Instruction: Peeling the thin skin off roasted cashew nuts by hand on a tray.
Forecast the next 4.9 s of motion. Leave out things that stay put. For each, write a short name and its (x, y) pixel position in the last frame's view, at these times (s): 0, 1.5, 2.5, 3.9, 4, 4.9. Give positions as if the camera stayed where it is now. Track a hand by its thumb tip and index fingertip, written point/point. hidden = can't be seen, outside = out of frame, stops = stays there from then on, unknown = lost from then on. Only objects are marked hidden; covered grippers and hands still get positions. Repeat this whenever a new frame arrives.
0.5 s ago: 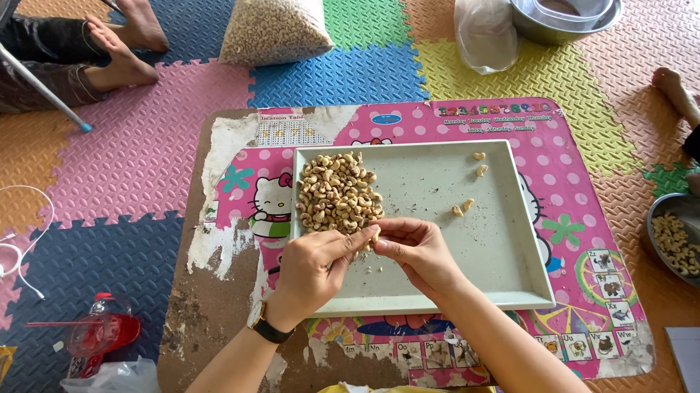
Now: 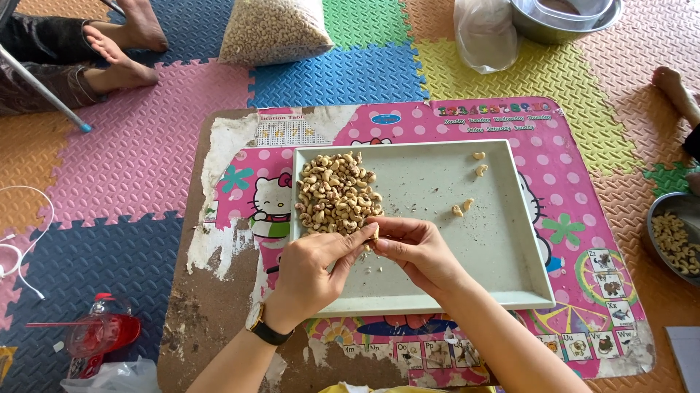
left hand: (360, 246)/(378, 231) (356, 236)/(354, 235) (348, 245)/(371, 218) (357, 245)/(365, 214) (356, 245)/(364, 212) (350, 249)/(370, 219)

